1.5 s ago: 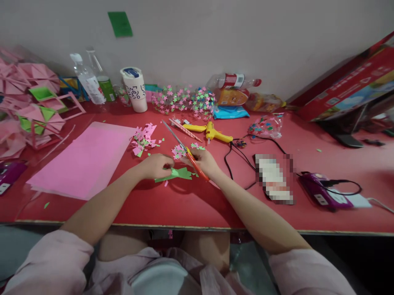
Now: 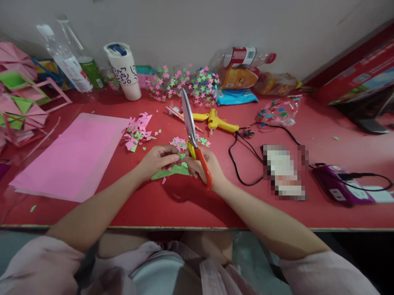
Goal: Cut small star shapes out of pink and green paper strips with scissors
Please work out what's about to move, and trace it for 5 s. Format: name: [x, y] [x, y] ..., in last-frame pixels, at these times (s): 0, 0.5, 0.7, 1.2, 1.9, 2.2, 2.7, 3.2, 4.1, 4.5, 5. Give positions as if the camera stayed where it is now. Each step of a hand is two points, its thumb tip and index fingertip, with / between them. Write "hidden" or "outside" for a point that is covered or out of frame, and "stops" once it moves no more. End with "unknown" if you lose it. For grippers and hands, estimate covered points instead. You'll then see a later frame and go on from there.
scissors with red and yellow handles: [194, 144] [187, 153] [186, 153] [184, 157] [184, 157] [184, 156] [184, 156] [184, 156] [183, 157] [187, 148] [198, 139]
small green paper star: [182, 157] [160, 130] [155, 127] [155, 128] [155, 127] [154, 127] [154, 128] [154, 128] [153, 128] [154, 130] hidden
left hand: [181, 156]/[178, 161] [158, 131]/[156, 136] [154, 128]/[153, 134] [152, 128]/[151, 134] [153, 128]/[152, 134] [153, 129]/[152, 135] [153, 129]/[152, 135] [152, 131]/[151, 137] [153, 132]/[151, 140] [153, 133]/[153, 139] [174, 152]/[172, 156]
right hand: [183, 158]/[187, 160] [174, 164]/[188, 166] [175, 165]/[192, 168] [173, 167]/[193, 171] [173, 165]/[191, 172] [172, 164]/[191, 171] [173, 164]/[192, 172] [173, 164]/[189, 172] [172, 163]/[188, 174] [177, 153]/[189, 165] [187, 140]/[201, 153]

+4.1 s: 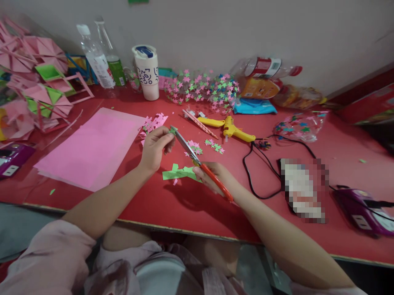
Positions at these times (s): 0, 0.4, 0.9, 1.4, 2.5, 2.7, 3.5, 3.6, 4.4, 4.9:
scissors with red and yellow handles: [199, 162] [204, 154] [215, 145] [211, 149] [206, 153] [219, 142] [202, 161] stops
green paper strip with a notched end: [191, 174] [191, 174] [191, 174] [194, 173] [191, 161] [197, 150] [159, 123] [161, 124] [164, 128] [164, 128]
left hand: [172, 134]/[169, 141] [171, 134]/[170, 141] [187, 155]/[184, 159] [190, 171]/[189, 165] [188, 148]/[187, 149] [184, 145]/[183, 147] [165, 124]/[169, 134] [167, 124]/[170, 136] [174, 129]/[175, 142] [174, 129]/[174, 144]
right hand: [189, 167]/[201, 179] [194, 158]/[204, 171] [205, 146]/[216, 160] [200, 150]/[213, 162] [204, 164]/[207, 165] [208, 156]/[211, 158] [191, 168]/[209, 172] [191, 169]/[208, 173] [191, 169]/[208, 175] [191, 167]/[203, 177]

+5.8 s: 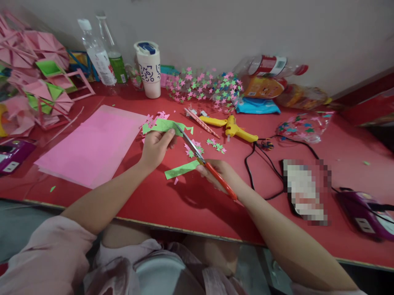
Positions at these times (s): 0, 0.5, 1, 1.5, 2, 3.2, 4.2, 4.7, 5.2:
green paper strip with a notched end: [165, 126] [165, 126] [164, 126] [165, 129] [171, 131] [167, 123] [165, 111] [168, 113] [170, 111]
left hand: [175, 128]/[175, 142] [175, 128]/[176, 143] [172, 127]/[172, 139] [174, 127]/[175, 137] [179, 129]/[178, 141] [171, 125]/[171, 138] [170, 123]/[167, 126] stops
right hand: [191, 167]/[206, 177] [192, 166]/[207, 176] [191, 167]/[207, 176] [191, 167]/[199, 179] [187, 168]/[195, 180] [189, 166]/[201, 180] [188, 170]/[199, 179] [190, 171]/[201, 180] [190, 167]/[204, 179]

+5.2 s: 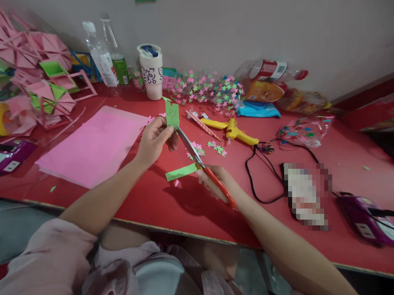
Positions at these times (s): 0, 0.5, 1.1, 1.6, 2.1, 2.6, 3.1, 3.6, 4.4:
green paper strip with a notched end: [172, 114] [172, 114] [171, 114] [167, 116] [171, 125] [171, 125] [171, 124] [170, 121] [179, 116]
left hand: [176, 125]/[172, 130] [173, 126]/[170, 130] [173, 126]/[170, 130] [171, 126]/[168, 133] [179, 130]/[175, 143] [179, 130]/[175, 142] [179, 130]/[175, 141] [173, 129]/[171, 137] [171, 123]/[168, 127]

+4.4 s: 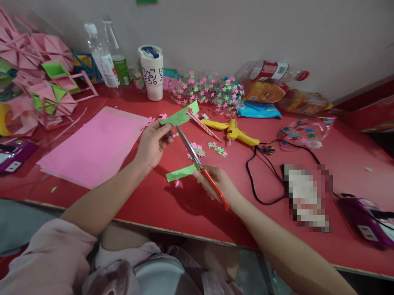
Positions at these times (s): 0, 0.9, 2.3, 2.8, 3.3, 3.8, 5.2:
green paper strip with a notched end: [179, 117] [182, 121] [183, 122] [183, 123] [182, 125] [181, 119] [182, 119]
left hand: [172, 124]/[169, 128] [174, 126]/[173, 128] [175, 127]/[174, 129] [174, 127]/[174, 129] [171, 126]/[170, 129] [173, 129]/[172, 131] [180, 132]/[175, 138]

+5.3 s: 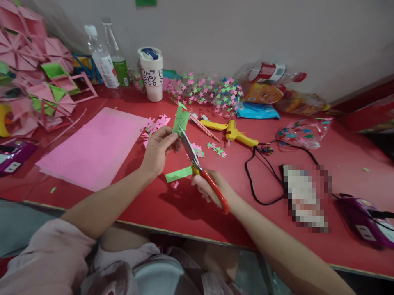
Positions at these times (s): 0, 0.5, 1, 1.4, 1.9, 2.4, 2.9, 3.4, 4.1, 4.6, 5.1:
green paper strip with a notched end: [181, 120] [181, 121] [180, 122] [180, 122] [180, 121] [180, 127] [176, 129] [173, 125] stops
left hand: [178, 133]/[174, 139] [177, 135]/[174, 141] [178, 136]/[175, 141] [178, 136]/[175, 140] [176, 134]/[173, 139] [174, 129]/[174, 135] [171, 128]/[169, 136] stops

